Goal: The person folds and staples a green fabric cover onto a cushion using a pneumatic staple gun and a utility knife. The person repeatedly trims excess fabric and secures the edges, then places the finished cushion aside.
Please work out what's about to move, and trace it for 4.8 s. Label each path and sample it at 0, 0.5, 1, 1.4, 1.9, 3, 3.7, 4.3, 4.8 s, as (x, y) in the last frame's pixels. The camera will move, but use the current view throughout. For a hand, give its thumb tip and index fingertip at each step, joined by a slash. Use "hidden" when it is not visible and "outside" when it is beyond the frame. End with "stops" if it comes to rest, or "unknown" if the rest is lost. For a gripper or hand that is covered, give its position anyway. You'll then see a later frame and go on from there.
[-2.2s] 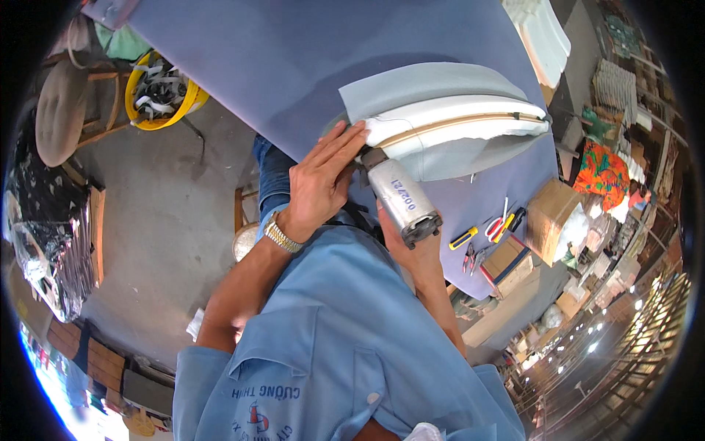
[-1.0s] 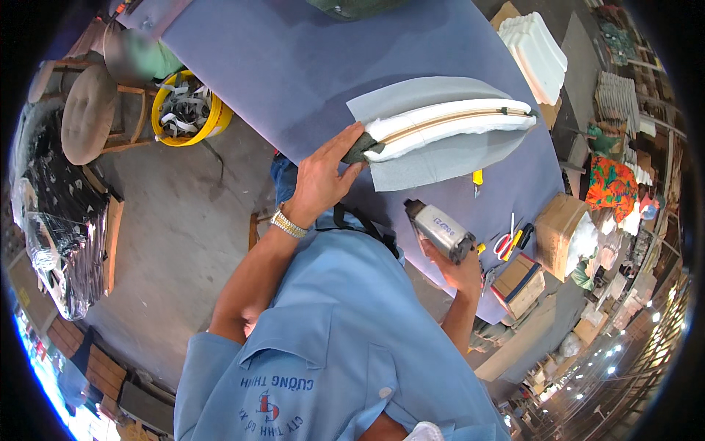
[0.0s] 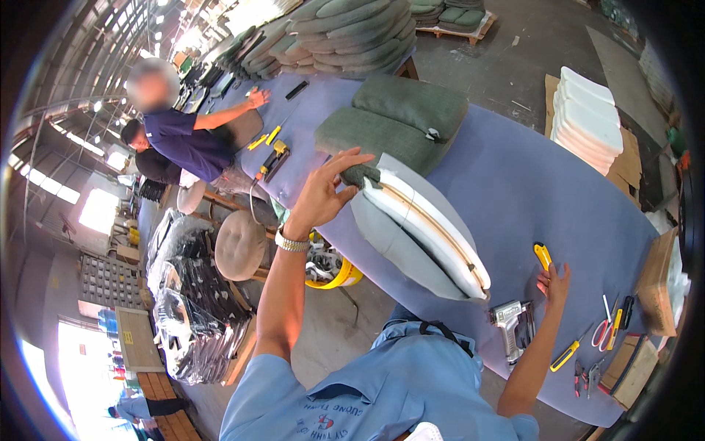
green fabric cushion with white padding: (419, 226) (425, 234) (430, 237) (431, 239) (438, 235) (471, 246) (421, 234) (445, 241) (430, 269)
yellow utility knife: (543, 258) (552, 280) (511, 257) (450, 228) (461, 216) (506, 219) (503, 302) (495, 330) (377, 276)
left hand: (352, 194)/(370, 158) (382, 200)/(388, 162) (391, 204)/(401, 160) (398, 212)/(410, 156) (413, 206)/(424, 148) (455, 189)/(475, 147) (408, 208)/(384, 166) (499, 234)/(503, 198) (402, 260)/(417, 262)
right hand: (553, 263)/(561, 263) (556, 269)/(565, 268) (493, 254)/(495, 241) (441, 240)/(449, 231) (448, 234)/(460, 224) (471, 215)/(481, 205) (507, 278)/(507, 281) (521, 303)/(524, 301) (416, 271)/(423, 271)

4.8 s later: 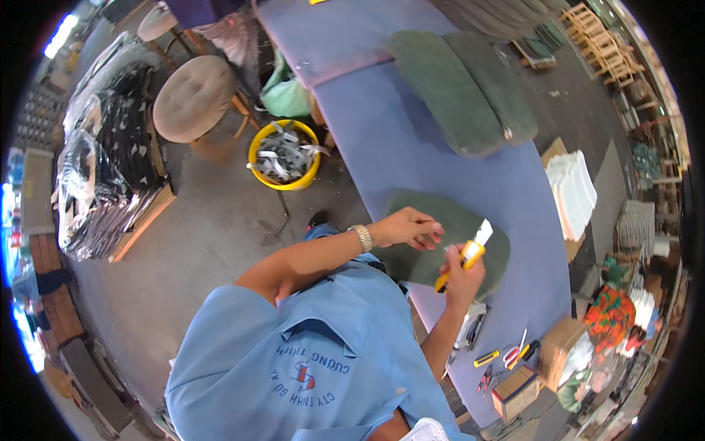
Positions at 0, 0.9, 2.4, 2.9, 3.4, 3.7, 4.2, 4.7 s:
green fabric cushion with white padding: (441, 245) (441, 245) (454, 251) (443, 279) (485, 303) (489, 309) (465, 285) (478, 289)
yellow utility knife: (464, 258) (394, 243) (490, 330) stops
left hand: (437, 228)/(439, 232) (319, 120)/(330, 114) (377, 190)/(369, 176) (340, 223)/(338, 226) (491, 299)/(499, 277) (496, 296)/(502, 274) (483, 267)/(471, 258) (481, 291)/(483, 257)
right hand: (451, 249)/(455, 251) (382, 242)/(389, 242) (499, 270)/(497, 262) (517, 279)/(500, 269) (513, 288)/(503, 278) (506, 293)/(514, 281) (509, 276)/(513, 266) (514, 274)/(516, 261)

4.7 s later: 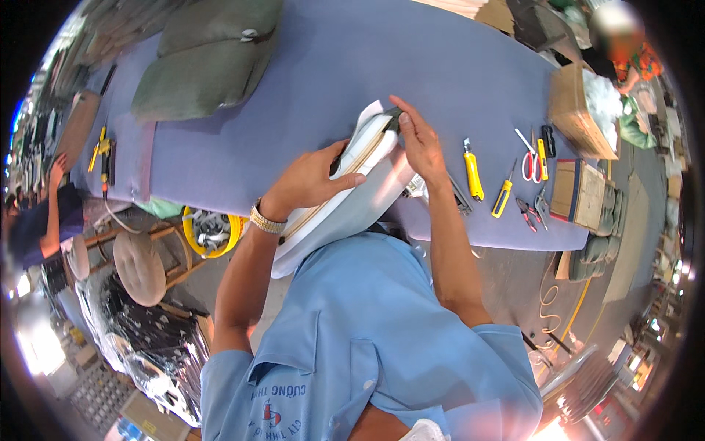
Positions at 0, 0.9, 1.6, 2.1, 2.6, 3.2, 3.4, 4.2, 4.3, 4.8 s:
green fabric cushion with white padding: (344, 193) (303, 101) (331, 149) (331, 157) (310, 170) (302, 176) (290, 182) (299, 158) (303, 153) (306, 133)
left hand: (365, 182)/(346, 143) (242, 121)/(243, 111) (234, 172)/(240, 174) (247, 171)/(265, 170) (275, 161)/(289, 160) (294, 187)/(283, 176) (324, 217)/(302, 184) (322, 209)/(308, 181) (319, 209)/(307, 181) (303, 203)/(282, 177)
right hand: (403, 114)/(394, 99) (324, 150)/(315, 113) (373, 193)/(369, 191) (389, 162)/(380, 171) (358, 188)/(349, 212) (317, 178)/(342, 203) (318, 179)/(344, 204) (316, 183)/(342, 202) (316, 185)/(341, 202) (298, 184)/(314, 194)

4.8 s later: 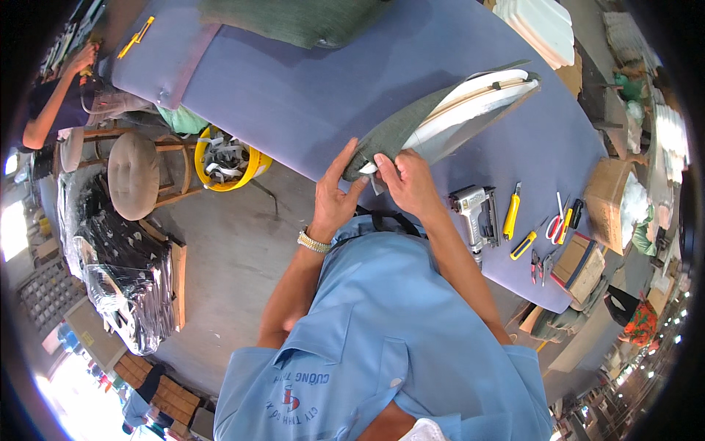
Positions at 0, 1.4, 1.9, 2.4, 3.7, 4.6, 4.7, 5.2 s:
green fabric cushion with white padding: (441, 121) (416, 89) (450, 140) (444, 138) (448, 136) (449, 144) (450, 142) (407, 202)
silver pneumatic staple gun: (475, 215) (470, 206) (475, 214) (427, 204) (413, 211) (467, 224) stops
left hand: (366, 177)/(356, 142) (336, 135)/(328, 117) (385, 174)/(368, 141) (384, 182)/(375, 142) (376, 189)/(379, 138) (375, 202)/(389, 157) (375, 200)/(389, 155) (325, 254)/(323, 202)
right hand: (377, 159)/(384, 174) (452, 215)/(462, 201) (453, 235)/(467, 215) (412, 228)/(418, 207) (409, 234)/(413, 202) (528, 100)/(525, 115) (525, 97)/(522, 111) (494, 153)/(490, 162)

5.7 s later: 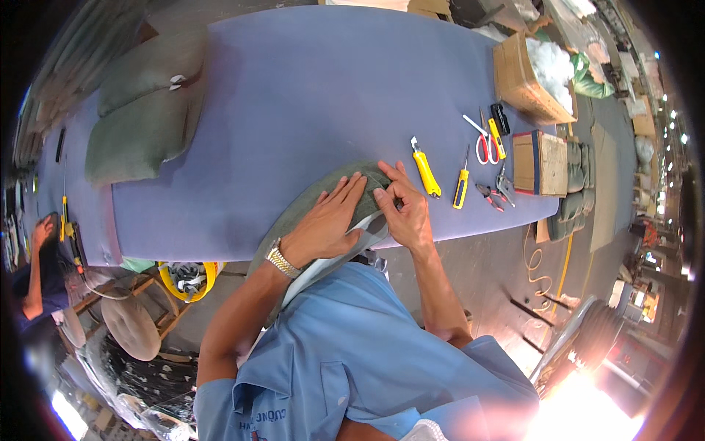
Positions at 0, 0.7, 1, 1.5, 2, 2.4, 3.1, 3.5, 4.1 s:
green fabric cushion with white padding: (319, 229) (335, 211) (341, 214) (344, 223) (337, 216) (332, 213) (324, 221) (327, 217) (327, 216)
silver pneumatic staple gun: (390, 211) (390, 211) (390, 211) (390, 211) (375, 204) (379, 206) (411, 233) (402, 231) (403, 236)
left hand: (355, 235)/(360, 181) (335, 225)/(372, 193) (357, 218)/(366, 179) (365, 201)/(382, 166) (354, 196)/(361, 158) (356, 191)/(359, 155) (368, 205)/(366, 165) (363, 206)/(368, 167) (362, 210)/(369, 168)
right hand: (376, 192)/(390, 206) (375, 204)/(377, 219) (376, 203)/(375, 215) (368, 205)/(365, 208) (368, 221)/(375, 200) (363, 226)/(369, 195) (399, 247)/(411, 229) (392, 246)/(401, 226) (393, 253)/(402, 229)

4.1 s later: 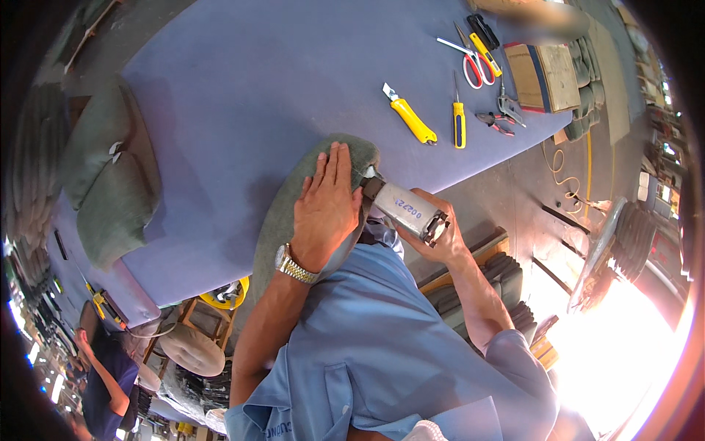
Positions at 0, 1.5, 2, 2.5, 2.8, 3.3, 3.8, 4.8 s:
green fabric cushion with white padding: (314, 215) (311, 222) (311, 216) (310, 215) (310, 216) (307, 215) (297, 228) (302, 226)
silver pneumatic staple gun: (404, 207) (424, 207) (401, 210) (398, 214) (399, 218) (393, 221) (401, 197) (389, 180)
left hand: (350, 193)/(341, 146) (349, 198)/(331, 154) (351, 200)/(329, 158) (342, 201)/(327, 154) (347, 201)/(328, 157) (341, 203)/(319, 158) (357, 198)/(344, 145) (346, 199)/(322, 161)
right hand: (397, 232)/(399, 203) (402, 229)/(406, 205) (389, 233)/(392, 208) (385, 233)/(388, 212) (387, 236)/(388, 214) (382, 238)/(382, 220) (387, 216)/(389, 198) (380, 200)/(379, 185)

